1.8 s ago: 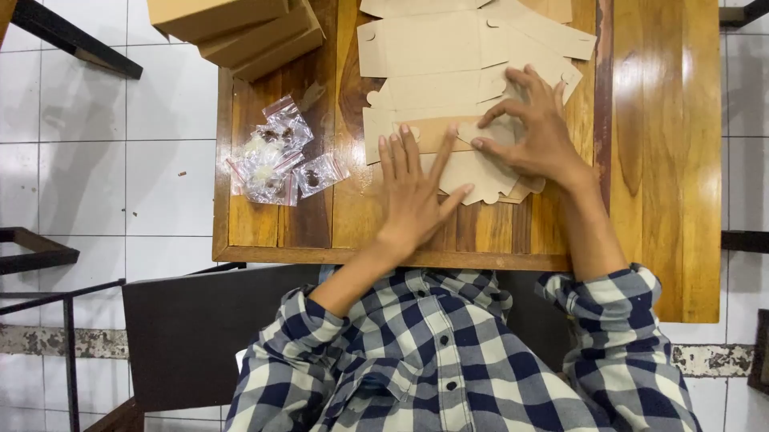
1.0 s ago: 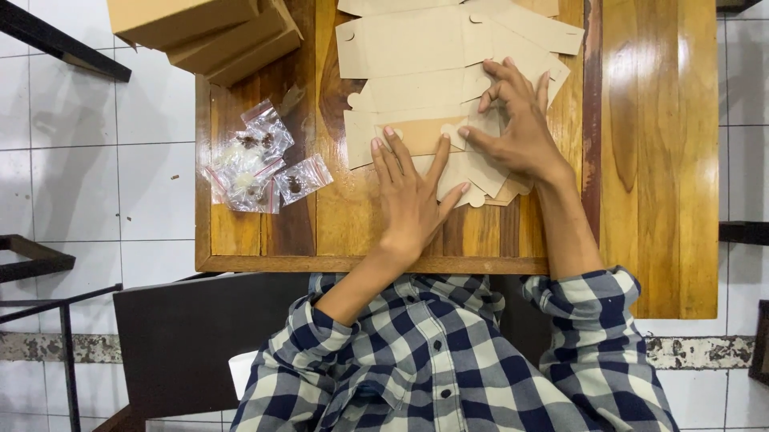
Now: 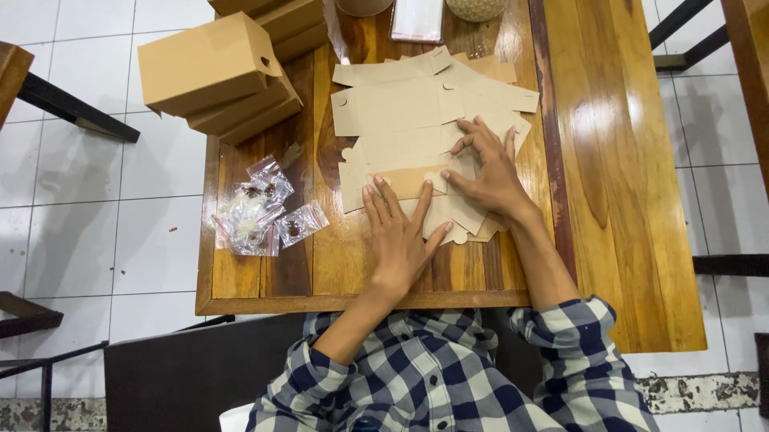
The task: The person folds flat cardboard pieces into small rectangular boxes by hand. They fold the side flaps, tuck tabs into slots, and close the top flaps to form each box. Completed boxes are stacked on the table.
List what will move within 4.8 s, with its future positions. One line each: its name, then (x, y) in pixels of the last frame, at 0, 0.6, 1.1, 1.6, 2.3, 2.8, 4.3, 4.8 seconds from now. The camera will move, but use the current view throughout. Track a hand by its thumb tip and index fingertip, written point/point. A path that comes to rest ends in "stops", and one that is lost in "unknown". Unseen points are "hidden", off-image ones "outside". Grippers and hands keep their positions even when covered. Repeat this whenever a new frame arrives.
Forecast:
left hand: (453, 227)/(427, 182) (453, 228)/(427, 182) (375, 204)/(382, 180) (368, 189)/(368, 164) (371, 192)/(370, 160) (370, 195)/(372, 160) (376, 201)/(375, 172) (370, 214)/(381, 202)
right hand: (441, 175)/(453, 155) (443, 170)/(451, 154) (426, 174)/(383, 168) (414, 179)/(382, 188) (421, 178)/(386, 186) (422, 178)/(387, 186) (448, 187)/(451, 166) (467, 188)/(459, 182)

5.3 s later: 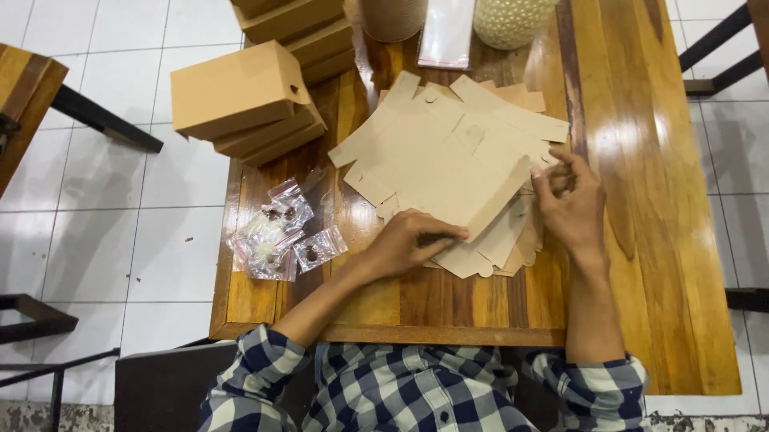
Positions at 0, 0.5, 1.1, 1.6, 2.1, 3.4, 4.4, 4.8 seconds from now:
die-cut cardboard box blank: (437, 162) (459, 168) (468, 166) (463, 164) (461, 162) (442, 167) stops
left hand: (450, 248)/(466, 240) (498, 249)/(515, 233) (466, 221)/(477, 186) (467, 219)/(477, 184) (465, 216)/(478, 185) (446, 202)/(446, 160) stops
right hand: (533, 175)/(547, 153) (552, 181)/(548, 169) (564, 172)/(562, 157) (560, 172)/(550, 153) (564, 177)/(529, 153) (483, 154)/(509, 107) (487, 164)/(509, 118) (488, 157)/(513, 114)

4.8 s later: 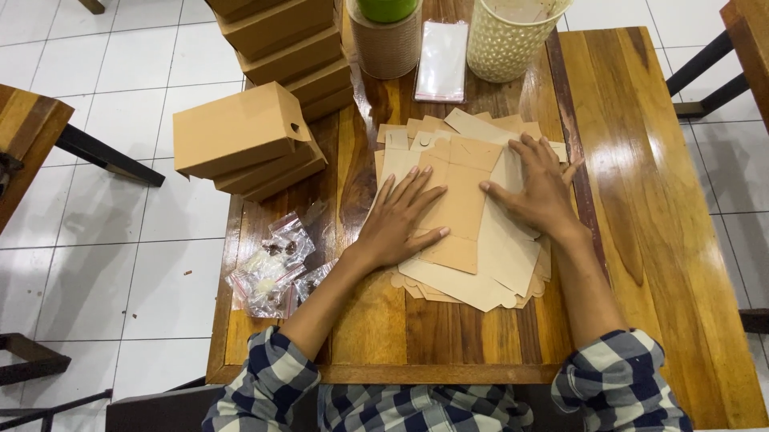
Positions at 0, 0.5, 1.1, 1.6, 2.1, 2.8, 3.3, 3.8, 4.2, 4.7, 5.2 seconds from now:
die-cut cardboard box blank: (443, 198) (441, 200) (440, 197) (442, 191) (451, 188) (463, 200) (465, 200) (449, 199) (448, 214) (455, 217) (454, 221)
left hand: (447, 235)/(446, 191) (449, 231)/(438, 182) (438, 221)/(425, 168) (442, 215)/(430, 163) (460, 243)/(484, 204) (472, 261)/(484, 232) (399, 195)/(378, 175) (389, 185)/(382, 172) (422, 199)/(432, 194) (438, 219)/(423, 167) (434, 211)/(420, 157)
right hand: (488, 187)/(510, 144) (474, 237)/(497, 148) (488, 182)/(508, 140) (486, 214)/(501, 198) (516, 163)/(497, 195) (537, 175)/(559, 150) (476, 196)/(468, 186) (460, 202)/(452, 193) (446, 221)/(444, 211) (505, 177)/(491, 162) (472, 209)/(470, 173)

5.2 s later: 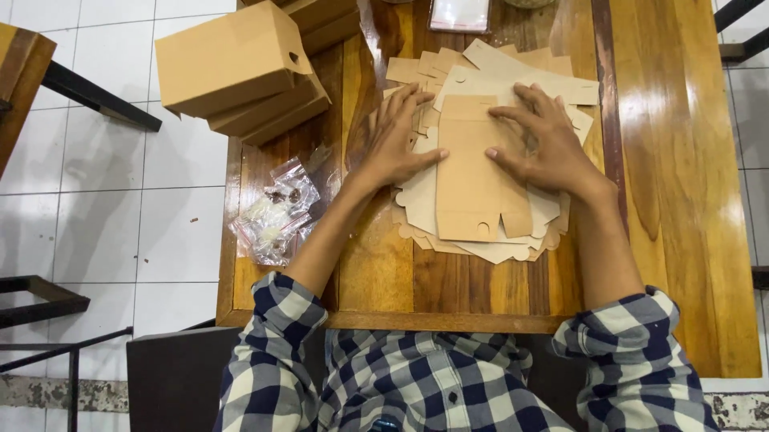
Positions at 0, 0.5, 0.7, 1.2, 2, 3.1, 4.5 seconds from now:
left hand: (447, 158)/(435, 97) (449, 187)/(437, 96) (447, 164)/(434, 94) (441, 143)/(429, 97) (443, 195)/(439, 110) (434, 155)/(433, 119) (504, 227)/(507, 204)
right hand: (490, 155)/(490, 115) (489, 156)/(489, 115) (490, 155)/(489, 116) (489, 156)/(490, 116) (522, 138)/(528, 103) (516, 136)/(517, 142) (570, 137)/(553, 123)

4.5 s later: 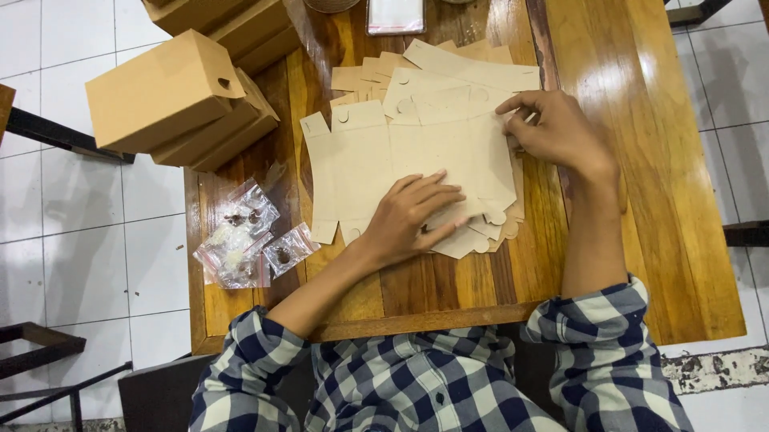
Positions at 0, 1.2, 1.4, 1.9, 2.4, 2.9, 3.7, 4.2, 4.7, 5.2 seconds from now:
die-cut cardboard box blank: (416, 161) (373, 137) (368, 137) (367, 140) (368, 141) (366, 143) (387, 149) (407, 130) (424, 139) (433, 137)
left hand: (462, 224)/(463, 200) (386, 147)/(393, 142) (402, 156)/(406, 146) (411, 164)/(418, 155) (419, 175)/(426, 168) (418, 175)/(423, 171) (427, 214)/(430, 212) (395, 204)/(393, 204) (335, 162)/(356, 156) (380, 153)/(360, 99)
right hand: (514, 128)/(496, 116) (433, 144)/(430, 139) (437, 158)/(447, 161) (434, 162)/(451, 162) (427, 176)/(436, 173) (428, 184)/(431, 181) (494, 84)/(477, 85) (480, 122)/(474, 139) (458, 224)/(440, 217) (414, 212)/(409, 205)

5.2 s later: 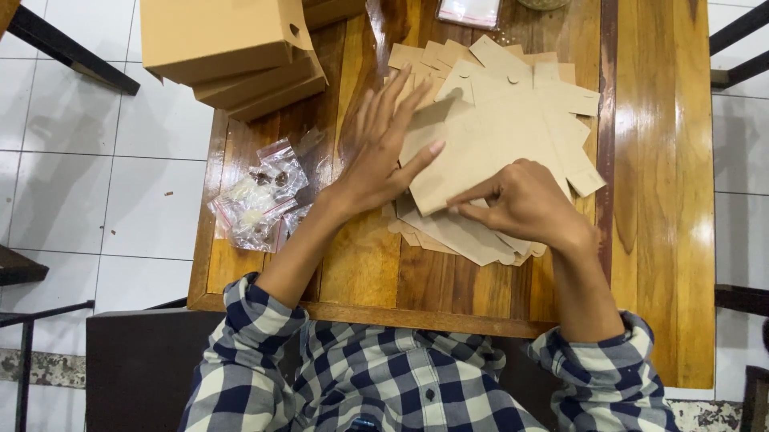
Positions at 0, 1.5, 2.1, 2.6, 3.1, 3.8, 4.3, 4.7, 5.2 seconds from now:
die-cut cardboard box blank: (499, 138) (492, 114) (490, 115) (489, 113) (488, 113) (485, 87) (494, 84) (502, 104) (501, 103)
left hand: (441, 142)/(433, 82) (424, 156)/(423, 139) (435, 167)/(423, 161) (435, 172)/(422, 168) (431, 171)/(421, 169) (427, 132)/(421, 130) (431, 142)/(442, 128) (444, 175)/(458, 163) (446, 168)/(460, 160)
right hand: (457, 210)/(452, 202) (455, 152)/(448, 155) (447, 156)/(443, 158) (444, 162)/(438, 159) (446, 158)/(438, 156) (524, 113)/(516, 108) (492, 130)/(483, 145) (515, 180)/(518, 151) (495, 167)/(486, 161)

